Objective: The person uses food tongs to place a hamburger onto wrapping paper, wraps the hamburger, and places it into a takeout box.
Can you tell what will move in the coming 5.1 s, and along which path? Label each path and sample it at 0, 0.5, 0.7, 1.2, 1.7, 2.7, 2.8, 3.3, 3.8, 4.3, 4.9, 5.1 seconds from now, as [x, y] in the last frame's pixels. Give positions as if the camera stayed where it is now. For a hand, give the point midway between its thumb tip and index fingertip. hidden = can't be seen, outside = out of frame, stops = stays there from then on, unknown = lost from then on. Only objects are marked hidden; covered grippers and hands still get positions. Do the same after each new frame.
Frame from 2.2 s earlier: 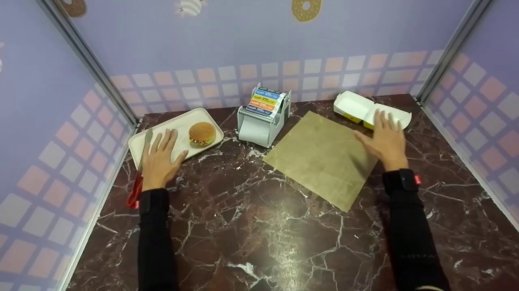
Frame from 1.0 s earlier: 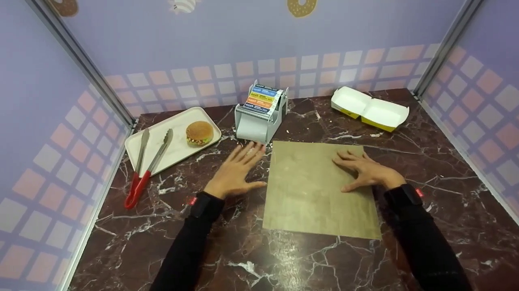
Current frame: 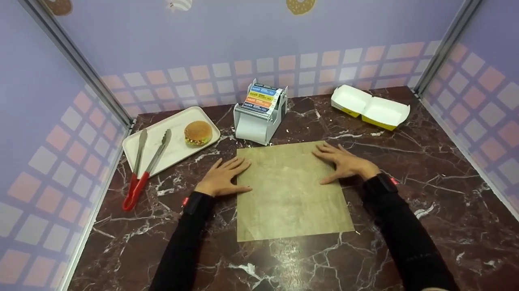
metal tongs with red handles: [143, 170] [143, 170] [143, 170] [143, 170] [143, 170] [143, 170] [143, 170] [147, 168] [145, 164] [159, 144] [202, 135] [243, 143]

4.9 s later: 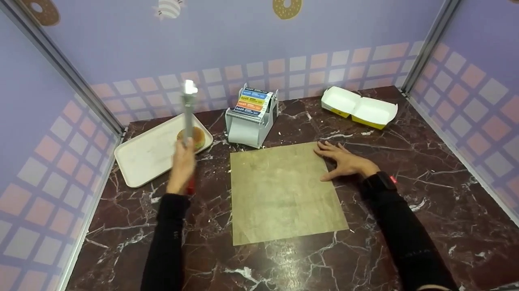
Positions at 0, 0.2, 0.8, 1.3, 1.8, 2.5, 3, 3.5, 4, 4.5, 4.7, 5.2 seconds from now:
metal tongs with red handles: [188, 137] [232, 146] [244, 147] [258, 151] [268, 158] [306, 130] [318, 127] [323, 121] [316, 132] [284, 139] [251, 143] [200, 148]
left hand: [191, 139] [231, 147] [243, 150] [258, 155] [269, 158] [251, 176] [243, 183] [243, 183] unknown
right hand: [315, 161] [314, 161] [317, 150] [283, 139] [264, 142] [299, 117] [316, 116] [313, 109] [307, 119] [277, 127] [244, 131] [201, 139]

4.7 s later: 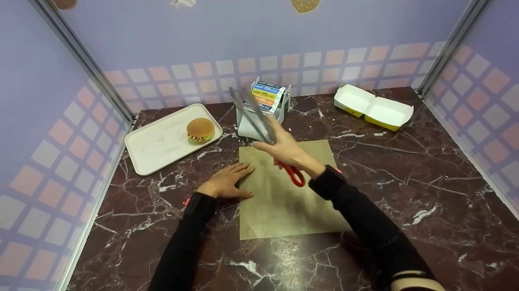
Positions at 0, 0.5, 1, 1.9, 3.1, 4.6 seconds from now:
metal tongs with red handles: [268, 137] [225, 140] [221, 142] [219, 146] [228, 141] [334, 167]
hamburger: [200, 130] [200, 130] [200, 130] [195, 133] [196, 126] [285, 144]
right hand: [256, 125] [212, 130] [208, 127] [208, 137] [214, 131] [319, 155]

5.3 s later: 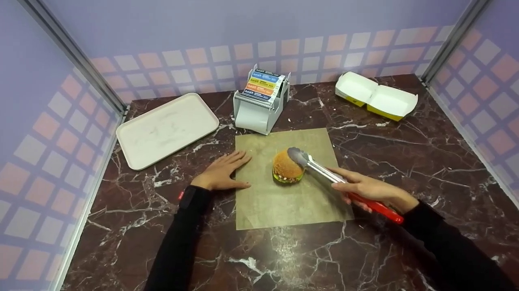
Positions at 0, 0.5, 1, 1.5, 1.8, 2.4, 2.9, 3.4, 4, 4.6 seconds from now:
metal tongs with red handles: [341, 184] [346, 163] [379, 84] [384, 83] [344, 92] [298, 129] [275, 119] [186, 104] [156, 133] [158, 141]
right hand: [325, 172] [335, 150] [360, 88] [364, 84] [328, 91] [286, 127] [297, 114] [321, 106] [309, 134] unknown

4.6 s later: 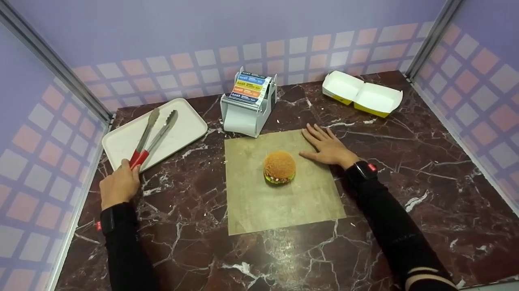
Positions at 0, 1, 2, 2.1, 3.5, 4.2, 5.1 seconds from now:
brown wrapping paper: [278, 179] [278, 179] [281, 184] [282, 184] [282, 183] [281, 184] [285, 187]
left hand: [131, 165] [157, 147] [241, 163] [242, 161] [231, 145] [222, 141] [274, 156]

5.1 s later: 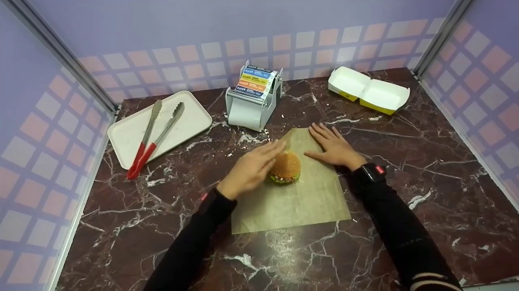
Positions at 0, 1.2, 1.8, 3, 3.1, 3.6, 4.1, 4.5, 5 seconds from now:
brown wrapping paper: [288, 181] [297, 185] [298, 185] [298, 185] [297, 185] [297, 184] [295, 182] [282, 179] [280, 178]
left hand: [278, 150] [293, 170] [291, 168] [286, 168] [286, 169] [286, 169] [287, 170] [286, 174] [288, 174]

